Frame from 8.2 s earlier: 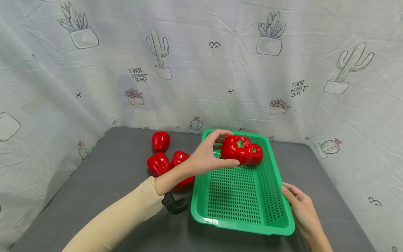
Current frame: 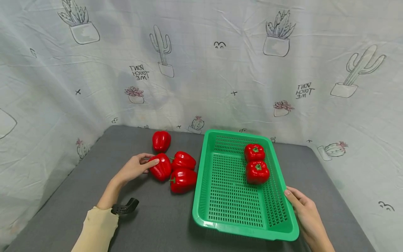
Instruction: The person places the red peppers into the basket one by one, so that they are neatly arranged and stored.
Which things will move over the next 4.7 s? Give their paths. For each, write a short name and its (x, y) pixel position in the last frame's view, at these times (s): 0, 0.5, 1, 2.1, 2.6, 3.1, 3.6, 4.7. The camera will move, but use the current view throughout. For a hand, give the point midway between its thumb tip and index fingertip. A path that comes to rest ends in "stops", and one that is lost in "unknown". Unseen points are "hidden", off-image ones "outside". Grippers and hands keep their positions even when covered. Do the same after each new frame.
red bell pepper: (160, 167) (159, 166) (156, 165) (153, 158) (157, 153) (164, 153) (195, 161) (252, 193)
left hand: (152, 160) (152, 161) (151, 160) (149, 152) (152, 147) (160, 148) (191, 160) (252, 190)

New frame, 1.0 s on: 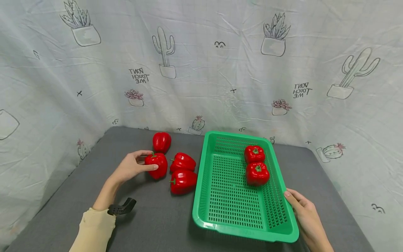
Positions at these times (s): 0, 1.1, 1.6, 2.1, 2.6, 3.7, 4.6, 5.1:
red bell pepper: (156, 166) (154, 159) (157, 154) (165, 154) (195, 163) (253, 194) (258, 194) (260, 198)
left hand: (151, 161) (149, 154) (152, 148) (160, 150) (191, 161) (252, 191) (256, 193) (258, 197)

